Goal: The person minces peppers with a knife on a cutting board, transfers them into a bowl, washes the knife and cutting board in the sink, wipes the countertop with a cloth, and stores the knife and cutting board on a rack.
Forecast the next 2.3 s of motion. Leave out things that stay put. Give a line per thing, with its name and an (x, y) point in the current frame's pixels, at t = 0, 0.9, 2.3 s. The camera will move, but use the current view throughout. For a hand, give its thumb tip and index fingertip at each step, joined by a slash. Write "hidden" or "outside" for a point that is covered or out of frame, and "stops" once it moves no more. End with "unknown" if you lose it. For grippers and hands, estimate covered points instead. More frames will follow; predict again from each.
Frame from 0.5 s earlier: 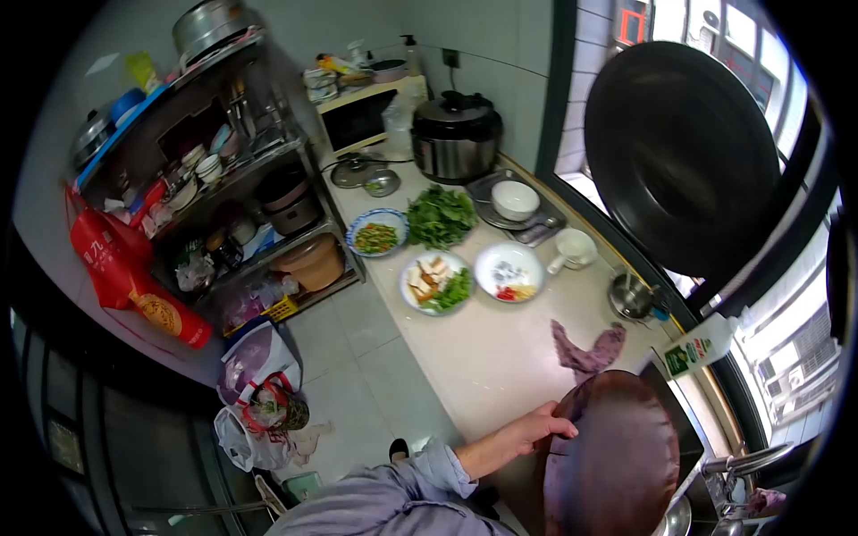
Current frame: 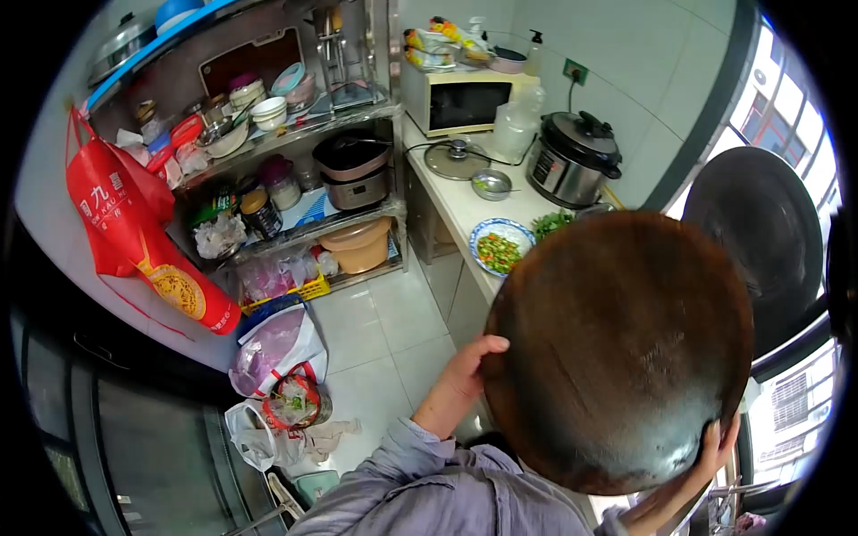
round wooden cutting board: (617, 351) (395, 66) (366, 41)
left hand: (502, 345)/(515, 331) (360, 131)/(383, 129) (354, 78)/(377, 74)
right hand: (715, 425)/(734, 404) (397, 32)/(399, 8) (366, 98)/(371, 93)

